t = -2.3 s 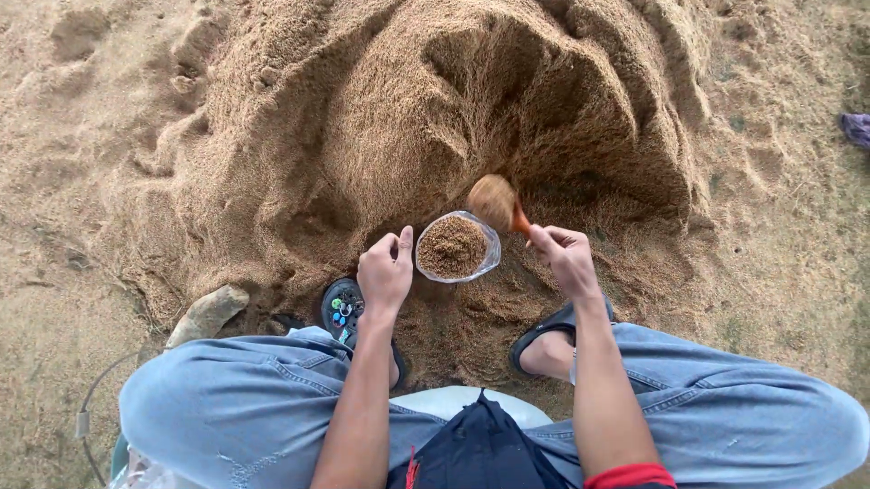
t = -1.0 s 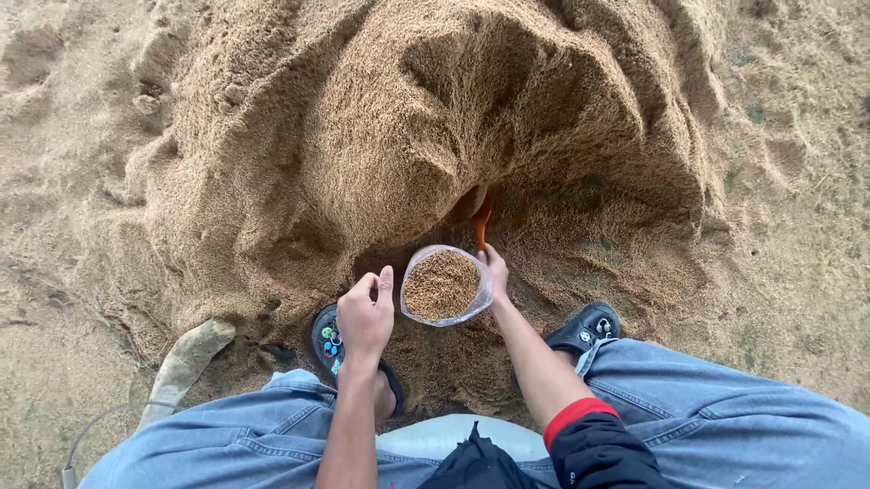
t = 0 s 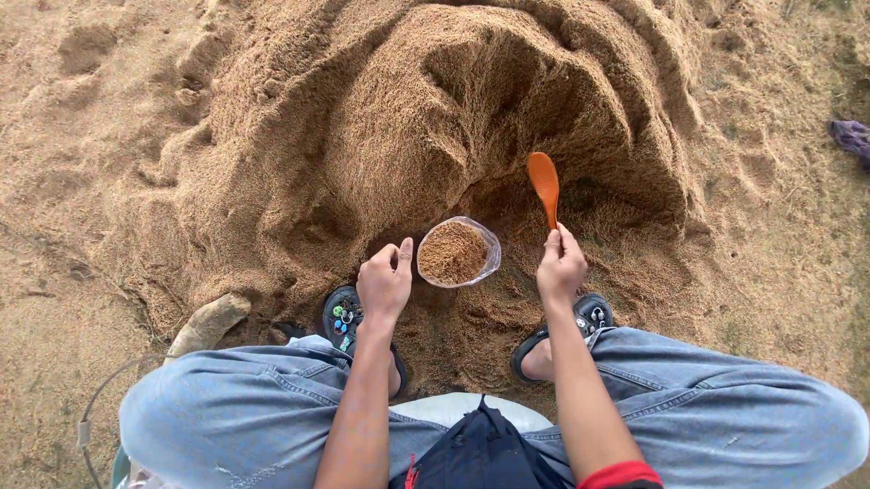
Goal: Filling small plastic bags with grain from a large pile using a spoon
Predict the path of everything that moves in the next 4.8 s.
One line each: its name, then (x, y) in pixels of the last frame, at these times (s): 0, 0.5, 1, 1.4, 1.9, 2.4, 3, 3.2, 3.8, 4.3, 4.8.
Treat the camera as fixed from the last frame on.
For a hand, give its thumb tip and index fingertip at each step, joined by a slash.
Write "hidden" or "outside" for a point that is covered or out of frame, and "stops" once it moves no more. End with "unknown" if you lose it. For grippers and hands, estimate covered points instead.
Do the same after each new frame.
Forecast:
orange plastic spoon: (546, 189) (549, 198) (506, 212) (484, 218) (487, 227) (465, 261) (543, 130) (519, 161) (521, 218) (519, 200) (569, 203)
right hand: (559, 232)/(556, 226) (537, 235)/(544, 223) (505, 243)/(502, 239) (498, 240)/(488, 249) (521, 244)/(520, 251) (504, 256)/(506, 267) (555, 170)/(557, 153) (533, 206)/(529, 182) (527, 247)/(524, 243) (542, 216)/(533, 227) (574, 237)/(570, 234)

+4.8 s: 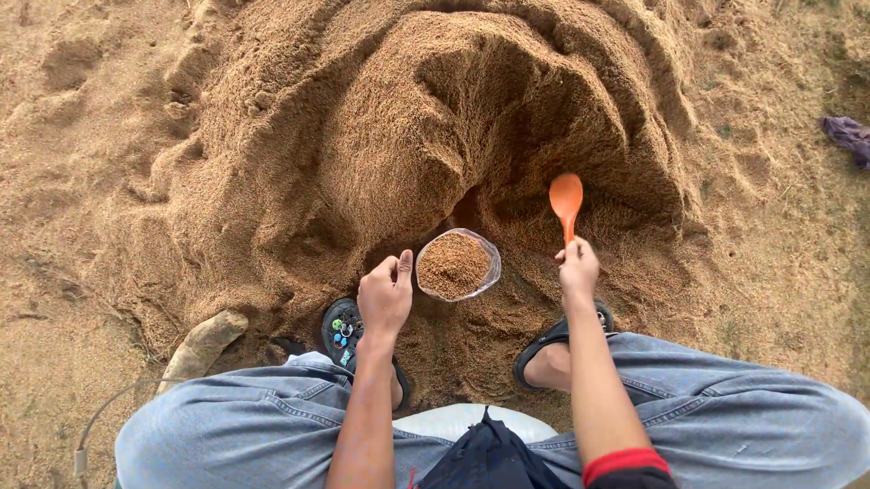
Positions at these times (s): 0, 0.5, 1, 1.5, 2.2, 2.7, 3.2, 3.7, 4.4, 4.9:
orange plastic spoon: (567, 208) (488, 238) (501, 213) (509, 215) (515, 215) (530, 212) (489, 219) (486, 241) (498, 226) (528, 203)
left hand: (407, 248)/(405, 285) (406, 250)/(403, 287) (410, 249)/(409, 285) (417, 253)/(411, 287) (418, 274)/(411, 291) (402, 264)/(411, 284) (399, 252)/(409, 281) (394, 252)/(404, 273) (396, 259)/(395, 264) (408, 251)/(404, 277)
right hand: (573, 242)/(568, 239) (493, 277)/(488, 270) (526, 239)/(516, 248) (539, 253)/(531, 258) (543, 249)/(529, 257) (529, 245)/(531, 241) (509, 242)/(504, 245) (529, 255)/(526, 255) (531, 248)/(524, 262) (524, 241)/(527, 226)

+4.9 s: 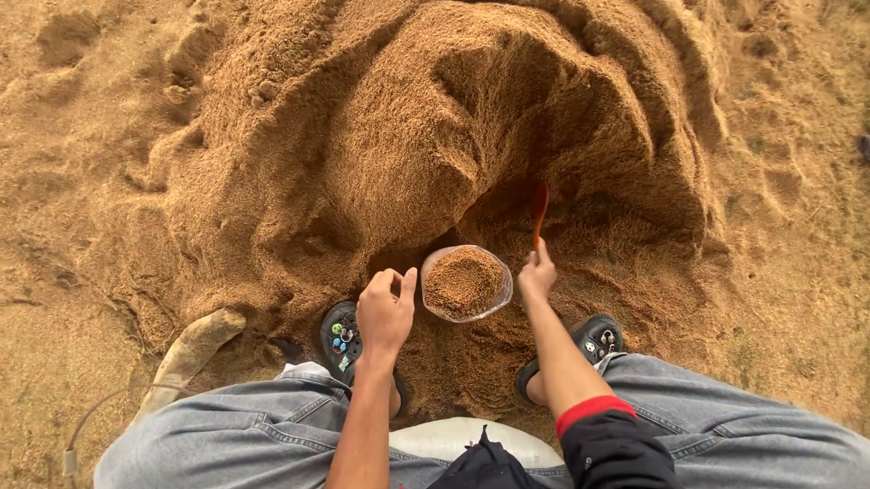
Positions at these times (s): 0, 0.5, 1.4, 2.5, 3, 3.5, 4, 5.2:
orange plastic spoon: (541, 215) (503, 231) (470, 281) (477, 257) (469, 259) (479, 247) (469, 258) (453, 267)
clear plastic bag filled with grain: (466, 283) (466, 283) (466, 283) (460, 303) (456, 305) stops
left hand: (411, 269)/(406, 294) (414, 270)/(408, 292) (428, 280)/(416, 308) (428, 299)/(421, 312) (418, 302)/(412, 319) (413, 296)/(411, 313) (416, 297)/(414, 309) (409, 298)/(410, 299)
right hand: (534, 254)/(538, 238) (518, 257)/(511, 257) (510, 296)/(513, 311) (494, 297)/(497, 302) (498, 299)/(501, 313) (496, 291)/(501, 306) (489, 300)/(490, 308) (494, 308)/(494, 314)

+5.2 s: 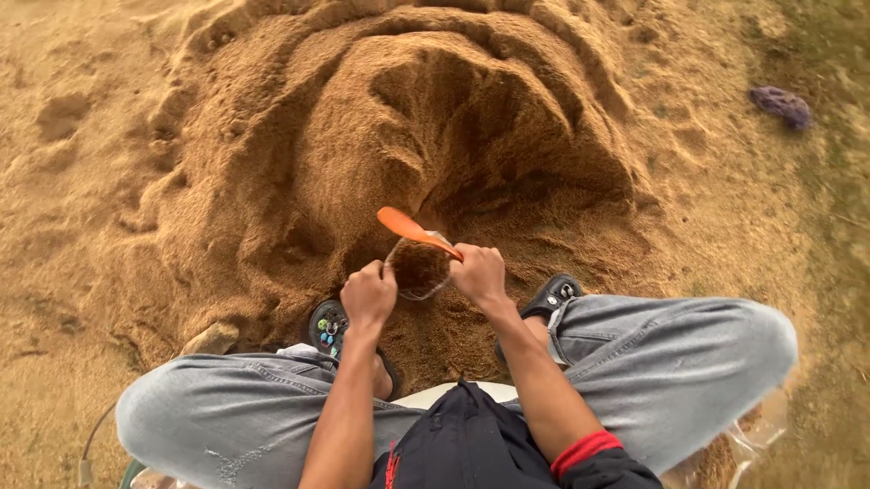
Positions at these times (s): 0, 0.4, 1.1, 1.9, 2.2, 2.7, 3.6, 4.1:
orange plastic spoon: (415, 232) (479, 162) (719, 250) (643, 313) (641, 311) (631, 286) (632, 297) (651, 290)
clear plastic bag filled with grain: (420, 266) (474, 219) (698, 278) (620, 333) (619, 330) (613, 327) (609, 330) (631, 332)
left hand: (381, 265)/(383, 269) (411, 196)/(402, 227) (662, 235)/(641, 250) (590, 314)/(580, 309) (594, 312)/(579, 305) (579, 327)/(563, 325) (577, 303)/(568, 301) (604, 318)/(584, 311)
right hand: (456, 262)/(458, 268) (537, 218)/(535, 230) (731, 309)/(728, 331) (660, 357)/(663, 368) (656, 352)/(664, 361) (661, 329)/(654, 331) (652, 342)/(650, 351) (669, 326)/(672, 331)

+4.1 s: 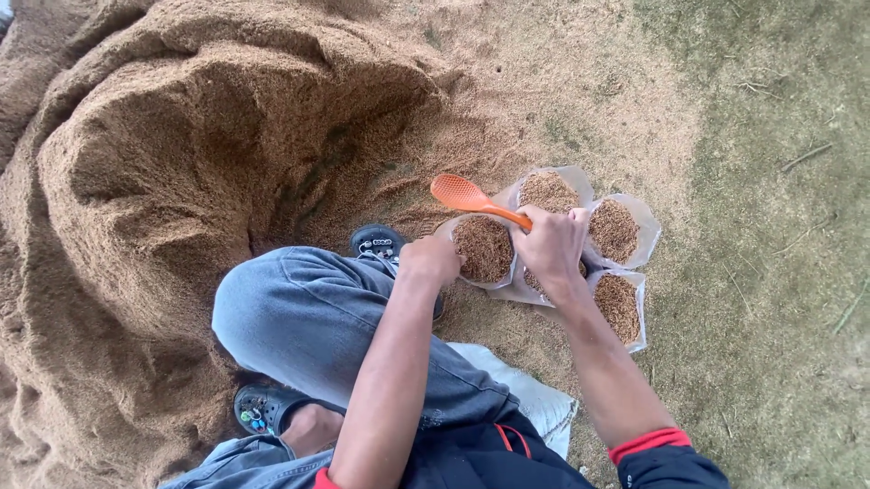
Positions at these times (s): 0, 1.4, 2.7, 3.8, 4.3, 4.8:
orange plastic spoon: (474, 200) (432, 192) outside outside outside outside
left hand: (453, 256)/(440, 257) (440, 222)/(432, 231) outside outside outside outside
right hand: (510, 223)/(516, 224) (477, 217)/(476, 239) outside outside outside outside

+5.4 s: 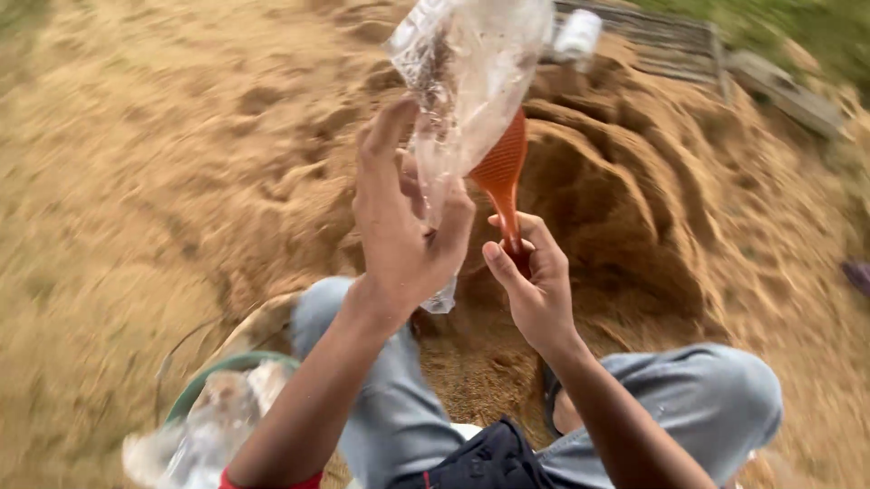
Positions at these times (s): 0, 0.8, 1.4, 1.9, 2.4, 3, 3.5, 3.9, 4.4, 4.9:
orange plastic spoon: (502, 179) (538, 220) (478, 248) (478, 256) (472, 259) (496, 227) (539, 219) (511, 228) (490, 289) (431, 313)
empty clear plastic bag: (469, 88) (441, 239) (453, 267) (449, 286) (462, 287) (504, 256) (498, 244) (482, 251) (424, 233) (411, 229)
left hand: (445, 186)/(412, 113) (421, 208)/(382, 185) (436, 230)/(405, 214) (438, 240)/(410, 225) (446, 235)/(419, 223) (518, 286)/(486, 262) (458, 255)/(471, 243) (444, 254)/(470, 248) (396, 253)/(411, 220) (383, 248)/(394, 216)
right hand: (488, 246)/(490, 224) (524, 279)/(533, 266) (489, 305)/(502, 261) (494, 320)/(500, 264) (498, 300)/(504, 274) (522, 266)/(525, 265) (554, 268)/(552, 252) (520, 260)/(526, 261) (505, 312)/(502, 315) (438, 326)/(434, 332)

